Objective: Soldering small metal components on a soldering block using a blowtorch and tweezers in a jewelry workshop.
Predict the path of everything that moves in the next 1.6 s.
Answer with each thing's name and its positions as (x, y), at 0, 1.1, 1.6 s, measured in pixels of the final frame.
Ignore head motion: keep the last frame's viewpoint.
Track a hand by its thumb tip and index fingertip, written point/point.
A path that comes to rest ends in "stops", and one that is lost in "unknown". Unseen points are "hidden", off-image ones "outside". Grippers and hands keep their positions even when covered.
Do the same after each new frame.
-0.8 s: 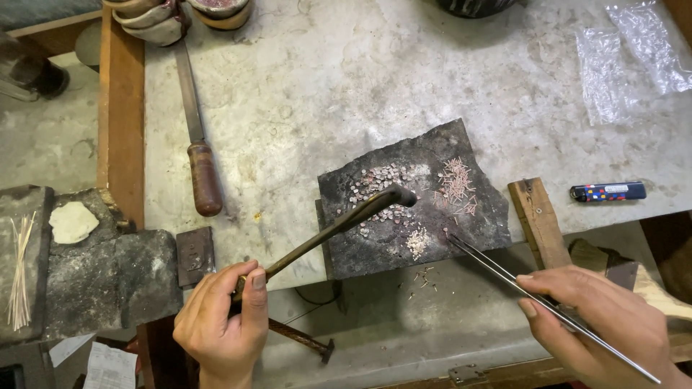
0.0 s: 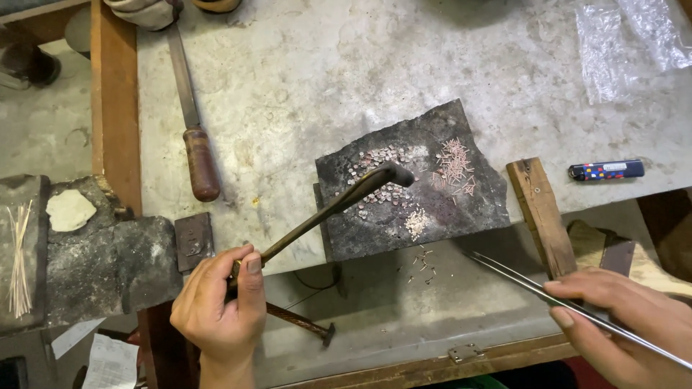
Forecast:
brass blowtorch: (290, 238) (256, 208) (253, 202)
long metal tweezers: (582, 311) (629, 367) (448, 249)
left hand: (253, 257)/(250, 251) (255, 226)/(241, 199) outside
right hand: (559, 312)/(552, 284) (616, 357)/(613, 332) (440, 258)/(434, 240)

